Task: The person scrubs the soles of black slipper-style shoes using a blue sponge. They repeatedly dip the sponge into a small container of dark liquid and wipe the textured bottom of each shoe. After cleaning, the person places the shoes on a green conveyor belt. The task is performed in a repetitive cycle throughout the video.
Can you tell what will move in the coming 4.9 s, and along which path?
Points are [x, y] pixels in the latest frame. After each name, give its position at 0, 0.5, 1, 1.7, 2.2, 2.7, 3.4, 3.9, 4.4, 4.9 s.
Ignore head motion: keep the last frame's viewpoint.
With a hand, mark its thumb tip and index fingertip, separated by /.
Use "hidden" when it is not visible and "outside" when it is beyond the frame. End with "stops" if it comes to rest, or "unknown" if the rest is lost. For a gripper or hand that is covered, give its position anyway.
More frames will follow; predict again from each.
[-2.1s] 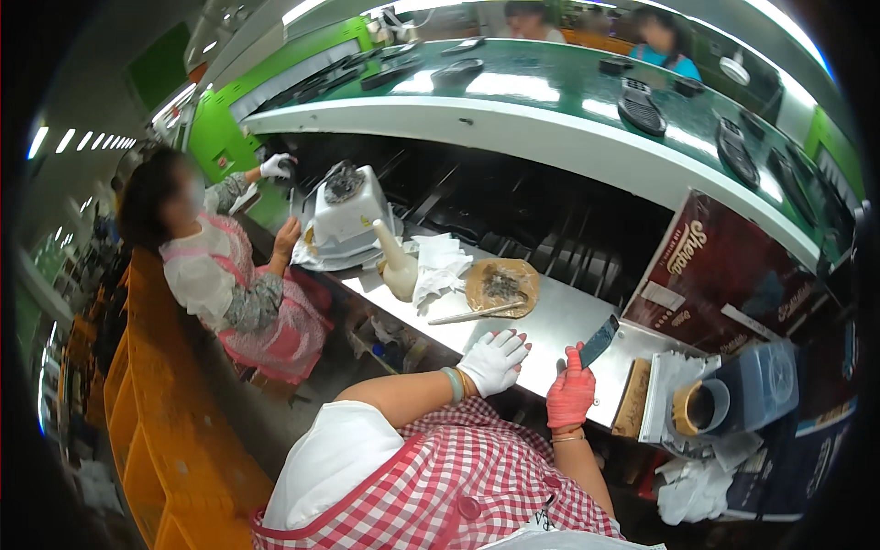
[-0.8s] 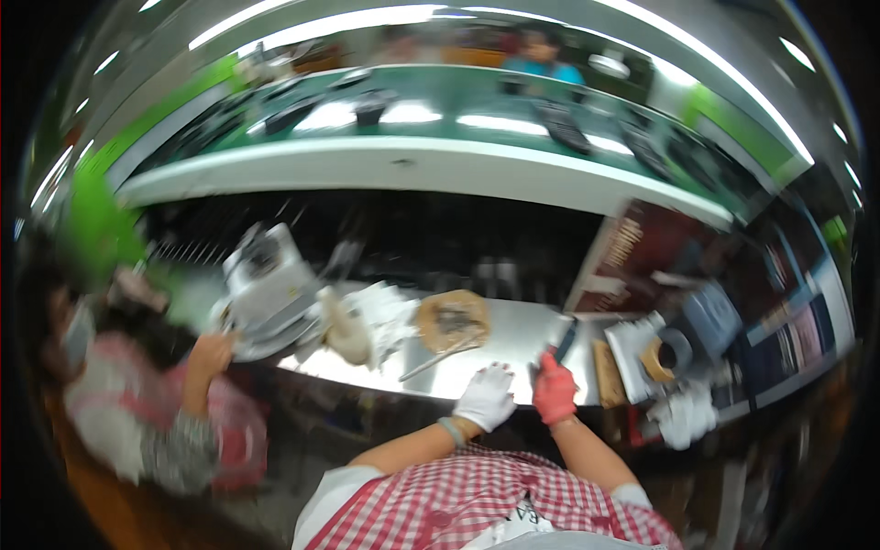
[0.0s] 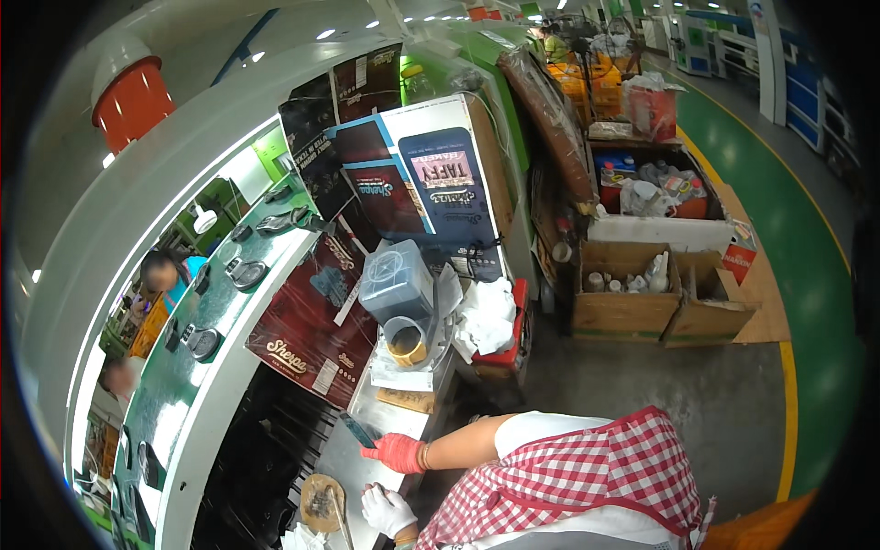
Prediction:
blue scrubbing brush: [357, 432] [360, 433] [359, 434] [362, 433] [365, 433] [369, 424] [369, 414] [367, 417] [371, 419] [366, 426]
black shoe sole: [150, 465] [150, 465] [150, 465] [150, 465] [150, 465] [150, 465] [150, 465] [150, 465] [148, 448] [142, 448]
left hand: [388, 494]/[376, 488] [297, 515]/[285, 505] [283, 516]/[266, 501] [268, 526]/[242, 499] outside/[215, 520] outside/[299, 535] [376, 482]/[374, 470] [247, 477]/[238, 468] [162, 453]/[145, 466] [146, 457]/[144, 458]
right hand: [383, 457]/[365, 450] [385, 457]/[371, 452] [386, 460]/[368, 454] [388, 461]/[372, 455] [391, 459]/[375, 454] [389, 447]/[376, 445] [390, 435]/[377, 433] [389, 438]/[375, 437] [396, 444]/[378, 441] [390, 448]/[374, 444]

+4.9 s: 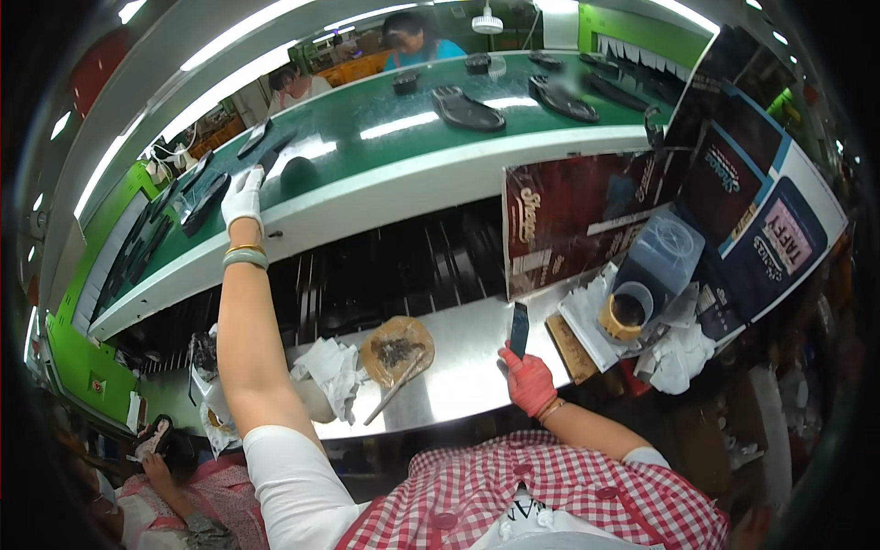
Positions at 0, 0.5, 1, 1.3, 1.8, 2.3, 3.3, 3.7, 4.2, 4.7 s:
blue scrubbing brush: [518, 333] [588, 310] [645, 311] [645, 313] [644, 319] [540, 358] [516, 398] [518, 409] [512, 415] [496, 423]
black shoe sole: [270, 159] [496, 370] [508, 373] [523, 356] [518, 358] [505, 361] [492, 350] [506, 357] [524, 381] [518, 422]
left hand: [266, 170]/[262, 169] [479, 428]/[458, 393] [478, 381]/[509, 382] [497, 363]/[523, 362] [481, 363]/[520, 362] [451, 373]/[508, 365] [439, 363]/[497, 347] [449, 362]/[508, 351] [464, 358]/[528, 368] [478, 364]/[533, 393]
right hand: [514, 368]/[508, 353] [598, 350]/[600, 324] [659, 301]/[656, 297] [662, 300]/[658, 296] [668, 306]/[661, 305] [567, 340]/[556, 338] [537, 383]/[528, 380] [539, 393]/[532, 391] [527, 392]/[517, 396] [495, 405]/[494, 408]

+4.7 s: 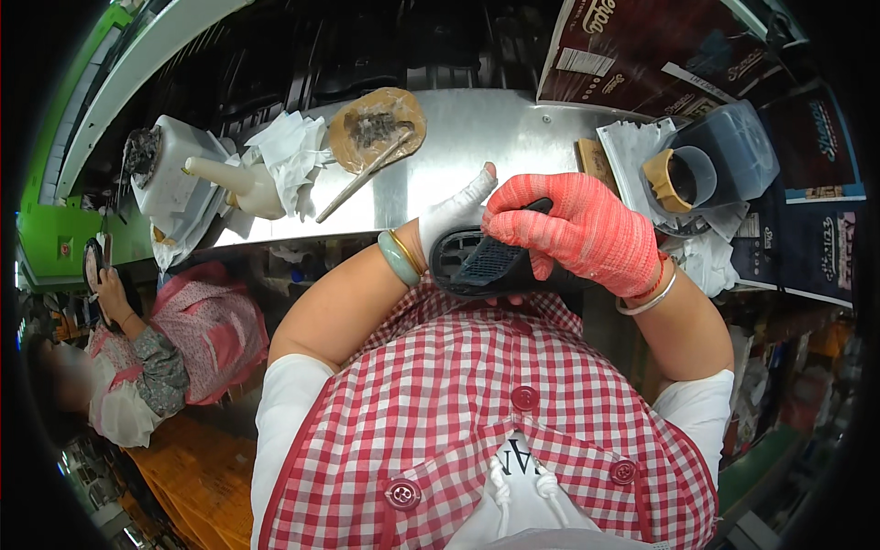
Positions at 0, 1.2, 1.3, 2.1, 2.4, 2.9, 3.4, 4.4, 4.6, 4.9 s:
blue scrubbing brush: [495, 254] [702, 191] [700, 190] [570, 174] [547, 172] [586, 135] [620, 83] [525, 226] [515, 244] [495, 243]
black shoe sole: [520, 258] [477, 173] [477, 175] [511, 139] [519, 135] [521, 136] [522, 149] [503, 149] [502, 157] [502, 179]
left hand: [482, 157]/[548, 224] [417, 182]/[468, 181] [419, 186]/[470, 187] [448, 164]/[521, 159] [467, 174]/[536, 159] [472, 214]/[528, 174] [467, 233]/[525, 194] [418, 176]/[501, 177] stops
right hand: [502, 224]/[497, 229] [721, 186]/[716, 183] [721, 186]/[715, 182] [625, 166]/[598, 153] [601, 167]/[576, 156] [634, 141]/[613, 123] [666, 83]/[642, 73] [567, 212]/[546, 209] [555, 228]/[537, 222] [529, 229]/[511, 218]

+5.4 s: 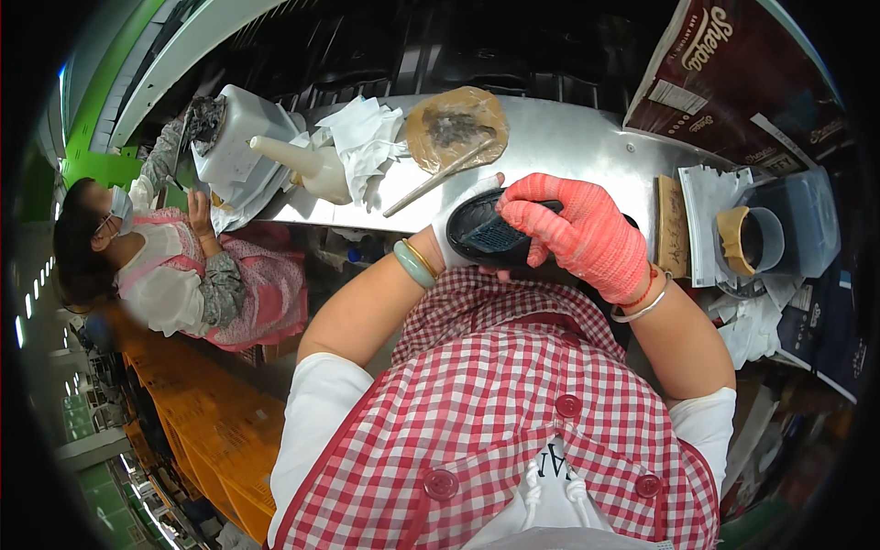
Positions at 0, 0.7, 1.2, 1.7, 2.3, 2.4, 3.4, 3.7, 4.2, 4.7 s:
blue scrubbing brush: [500, 232] [532, 207] [580, 214] [645, 187] [724, 222] [738, 231] [653, 192] [645, 198] [624, 170] [612, 167]
black shoe sole: [520, 230] [511, 203] [525, 200] [548, 180] [585, 144] [608, 101] hidden hidden hidden hidden
left hand: [506, 222]/[539, 228] [485, 152]/[510, 194] [485, 156]/[505, 166] [471, 142]/[539, 171] [501, 161]/[587, 142] [509, 131]/[607, 114] unknown
right hand: [514, 208]/[504, 209] [555, 184]/[544, 189] [607, 192]/[596, 197] [697, 189]/[677, 175] [725, 281]/[739, 247] [730, 288]/[748, 258] [664, 244]/[672, 216] [656, 245]/[664, 221] [608, 222]/[626, 197] [602, 207]/[612, 182]

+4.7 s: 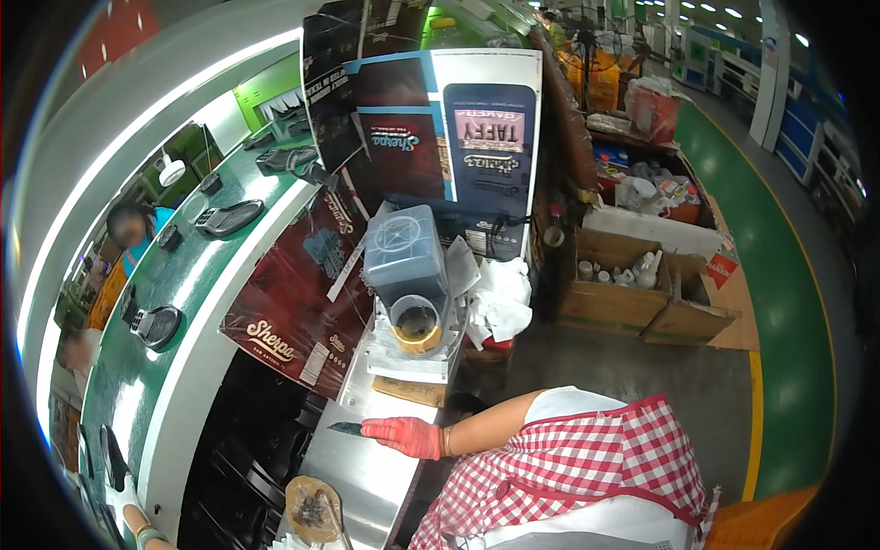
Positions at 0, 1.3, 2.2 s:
blue scrubbing brush: [352, 429] [384, 347] [415, 313]
black shoe sole: [116, 458] [365, 466] [371, 449]
left hand: [125, 477]/[103, 481] [396, 512]/[362, 510] [367, 474]/[375, 452]
right hand: [381, 443]/[362, 432] [412, 348]/[400, 338] [415, 294]/[413, 295]

